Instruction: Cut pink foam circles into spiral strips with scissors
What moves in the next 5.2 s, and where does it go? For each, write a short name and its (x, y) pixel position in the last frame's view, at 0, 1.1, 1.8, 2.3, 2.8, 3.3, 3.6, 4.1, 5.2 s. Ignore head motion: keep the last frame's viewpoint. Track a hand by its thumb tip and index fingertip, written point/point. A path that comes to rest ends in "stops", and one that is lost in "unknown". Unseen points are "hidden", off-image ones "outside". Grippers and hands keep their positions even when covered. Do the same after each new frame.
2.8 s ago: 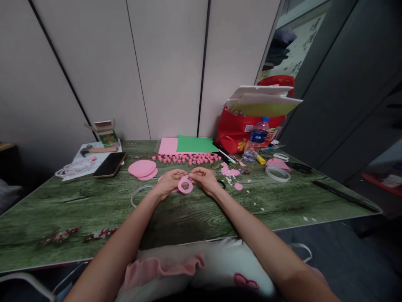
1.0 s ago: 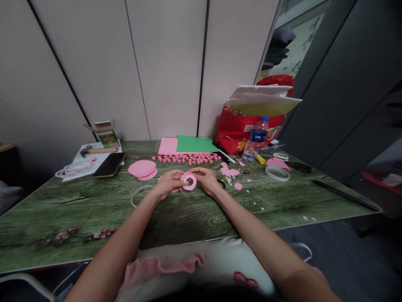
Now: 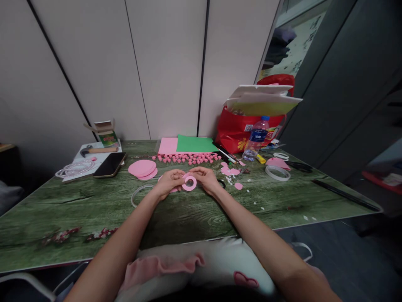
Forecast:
left hand: (189, 181)/(186, 176) (189, 180)/(187, 176) (189, 179)/(187, 176) (189, 180)/(187, 177) (190, 180)/(188, 177) (188, 174)/(187, 181) (188, 178)/(188, 180) (184, 173)/(183, 174) (190, 182)/(188, 180)
right hand: (190, 175)/(190, 172) (190, 176)/(189, 172) (190, 175)/(189, 172) (190, 176)/(190, 173) (190, 176)/(191, 173) (188, 179)/(191, 176) (186, 183)/(189, 179) (185, 180)/(185, 175) (188, 177)/(190, 171)

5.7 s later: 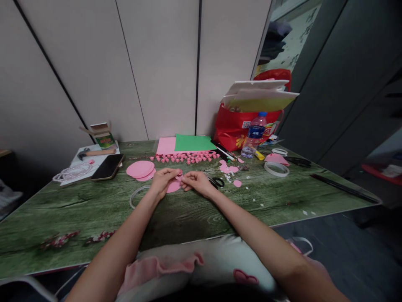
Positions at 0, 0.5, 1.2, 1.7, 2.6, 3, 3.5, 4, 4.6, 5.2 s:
left hand: (180, 172)/(178, 172) (181, 173)/(180, 171) (182, 173)/(181, 171) (188, 180)/(185, 175) (185, 176)/(180, 172) (185, 178)/(181, 172) (186, 179)/(184, 176) (187, 181)/(183, 178) (186, 179)/(185, 178) (185, 175)/(183, 176)
right hand: (181, 179)/(182, 181) (182, 179)/(183, 181) (185, 177)/(188, 177) (186, 175)/(188, 174) (185, 176)/(183, 175) (185, 176)/(183, 175) (185, 176)/(183, 176) (186, 179)/(183, 179) (188, 178)/(186, 179) (186, 176)/(184, 176)

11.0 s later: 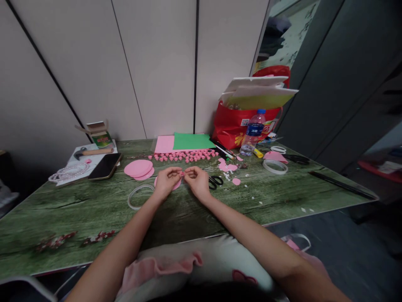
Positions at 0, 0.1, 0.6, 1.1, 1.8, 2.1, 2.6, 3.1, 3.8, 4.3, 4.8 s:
pink foam spiral strip: (183, 174) (182, 174) (182, 173) (181, 172) (183, 172) (183, 174) (181, 175) (153, 158) (169, 169) (169, 164) (172, 166)
thin white tape roll: (141, 197) (141, 197) (141, 197) (141, 197) (141, 197) (141, 197) (141, 197) (141, 197) (157, 200) (162, 191) (163, 193)
black-handled scissors: (214, 180) (214, 180) (214, 180) (214, 180) (214, 180) (214, 180) (214, 180) (214, 180) (214, 180) (206, 174) (205, 174)
left hand: (185, 176)/(183, 170) (185, 175)/(183, 171) (185, 174)/(183, 169) (184, 175)/(183, 166) (186, 177)/(184, 167) (185, 175)/(186, 171) (185, 175)/(183, 171) (154, 159)/(152, 156) (172, 171)/(171, 169) (169, 166)/(168, 162) (174, 167)/(172, 163)
right hand: (184, 174)/(185, 173) (184, 174)/(185, 172) (184, 174)/(185, 173) (185, 174)/(183, 172) (186, 173)/(188, 171) (185, 175)/(187, 172) (184, 174)/(184, 173) (160, 206)/(148, 201) (165, 202)/(160, 200) (209, 177)/(209, 175) (210, 180)/(206, 172)

